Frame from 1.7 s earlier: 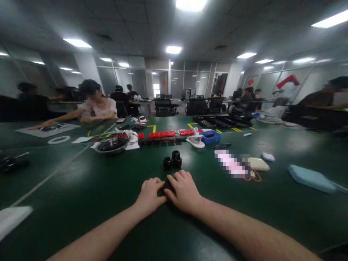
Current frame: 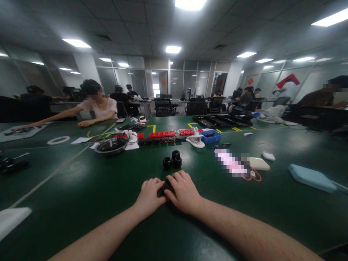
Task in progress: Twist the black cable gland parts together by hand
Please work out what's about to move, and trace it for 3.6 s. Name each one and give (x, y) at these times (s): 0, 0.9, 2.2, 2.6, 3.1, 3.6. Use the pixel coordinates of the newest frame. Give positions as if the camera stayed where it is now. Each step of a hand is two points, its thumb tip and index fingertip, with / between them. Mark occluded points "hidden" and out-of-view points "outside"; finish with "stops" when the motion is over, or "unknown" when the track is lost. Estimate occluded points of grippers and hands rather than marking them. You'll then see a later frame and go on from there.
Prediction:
right hand: (166, 191)/(167, 179) (161, 205)/(162, 186) (169, 188)/(175, 193) (170, 185)/(177, 188) (163, 195)/(171, 183) (166, 190)/(167, 179)

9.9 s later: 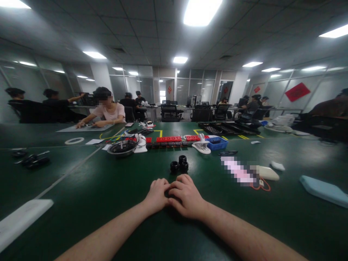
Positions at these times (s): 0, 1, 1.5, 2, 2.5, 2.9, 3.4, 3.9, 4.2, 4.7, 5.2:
right hand: (170, 200)/(169, 197) (178, 188)/(182, 193) (176, 188)/(183, 187) (172, 194)/(178, 187) (174, 193)/(176, 186) (174, 193)/(176, 186) (174, 193)/(176, 186) (174, 192)/(175, 186) (172, 196)/(173, 188) (169, 201)/(171, 193) (168, 210)/(171, 205)

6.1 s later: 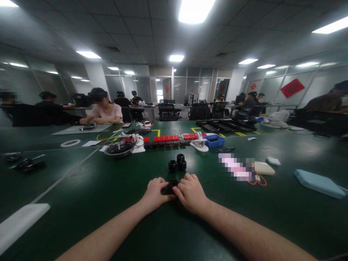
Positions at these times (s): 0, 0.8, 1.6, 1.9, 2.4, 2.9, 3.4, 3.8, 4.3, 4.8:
right hand: (175, 188)/(179, 194) (169, 194)/(178, 187) (173, 192)/(173, 182) (173, 192)/(173, 183) (173, 192)/(172, 183) (173, 193)/(172, 183) (173, 192)/(172, 182) (172, 192)/(172, 183) (169, 197)/(170, 189) (167, 205)/(168, 196)

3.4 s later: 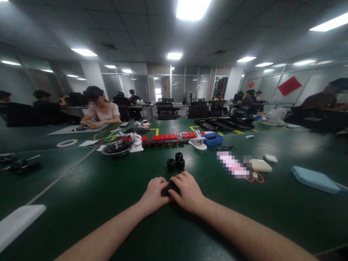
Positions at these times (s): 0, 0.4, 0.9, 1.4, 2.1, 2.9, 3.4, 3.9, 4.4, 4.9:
right hand: (171, 191)/(170, 181) (170, 191)/(170, 182) (167, 195)/(169, 187) (165, 204)/(166, 194) (168, 197)/(173, 199) (173, 184)/(180, 186) (165, 199)/(174, 185) (169, 196)/(173, 186) (170, 191)/(173, 185) (171, 191)/(173, 186)

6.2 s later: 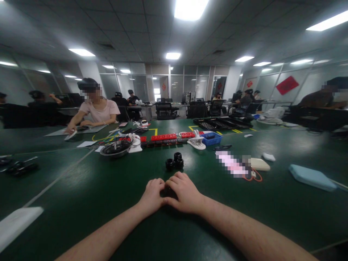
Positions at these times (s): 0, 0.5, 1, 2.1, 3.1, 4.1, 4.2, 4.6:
right hand: (163, 200)/(167, 188) (162, 211)/(165, 202) (168, 196)/(172, 198) (164, 199)/(176, 187) (168, 193)/(171, 183) (168, 195)/(170, 185) (166, 197)/(170, 185) (164, 200)/(167, 188)

